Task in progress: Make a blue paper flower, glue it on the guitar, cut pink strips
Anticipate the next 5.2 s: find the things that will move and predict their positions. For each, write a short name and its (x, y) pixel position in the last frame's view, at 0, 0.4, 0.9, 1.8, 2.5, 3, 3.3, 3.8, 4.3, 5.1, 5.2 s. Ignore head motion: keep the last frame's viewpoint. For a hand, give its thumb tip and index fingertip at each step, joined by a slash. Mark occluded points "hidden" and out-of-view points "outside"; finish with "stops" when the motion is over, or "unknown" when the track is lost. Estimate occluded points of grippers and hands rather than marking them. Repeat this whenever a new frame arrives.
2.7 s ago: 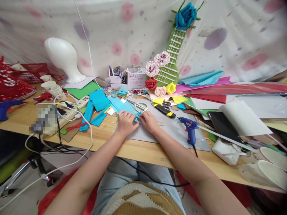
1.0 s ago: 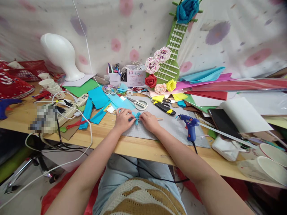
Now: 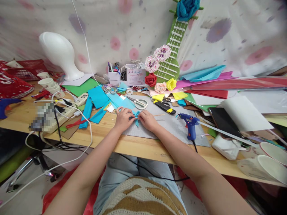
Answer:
blue paper flower cutout: (136, 116) (136, 115) (136, 116) (136, 116) (131, 113) (130, 113) (133, 114) stops
thin wooden skewer: (146, 119) (146, 118) (146, 120) (145, 119) (141, 114) (153, 114) (149, 119) (146, 117) (152, 114) (145, 120) (145, 120)
left hand: (136, 118)/(134, 118) (135, 116)/(134, 117) (135, 117)/(134, 117) (135, 117)/(134, 117) (129, 114)/(127, 114) (121, 113)/(123, 110) (131, 116)/(129, 115) (125, 114)/(128, 110) (130, 121)/(135, 118) (132, 123)/(134, 120) (132, 123)/(134, 121)
right hand: (138, 117)/(138, 119) (138, 118)/(138, 117) (138, 117)/(137, 118) (138, 117)/(137, 117) (144, 114)/(143, 115) (144, 112)/(144, 111) (139, 119)/(139, 118) (138, 118)/(138, 118) (144, 110)/(144, 113) (135, 120)/(135, 120) (136, 120)/(135, 120)

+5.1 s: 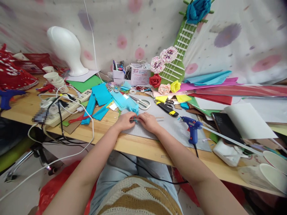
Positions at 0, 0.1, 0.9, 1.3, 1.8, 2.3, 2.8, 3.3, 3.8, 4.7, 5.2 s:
left hand: (134, 122)/(136, 120) (134, 122)/(136, 120) (130, 122)/(136, 119) (133, 120)/(135, 119) (132, 118)/(135, 119) (132, 121)/(136, 118) (133, 120)/(135, 118) (133, 118)/(135, 116) (133, 118)/(135, 116) (132, 120)/(132, 118) (133, 118)/(130, 117)

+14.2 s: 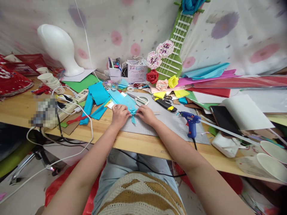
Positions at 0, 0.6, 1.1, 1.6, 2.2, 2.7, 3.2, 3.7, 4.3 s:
thin wooden skewer: (143, 114) (144, 114) (144, 115) (144, 116) (145, 116) (146, 116) (150, 110) (147, 112) (146, 113)
right hand: (136, 114)/(137, 114) (135, 113)/(136, 115) (134, 113)/(136, 114) (134, 113)/(137, 114) (133, 113)/(136, 115) (136, 112)/(136, 111) (142, 108)/(144, 109) (138, 111)/(136, 108) (138, 112)/(135, 110)

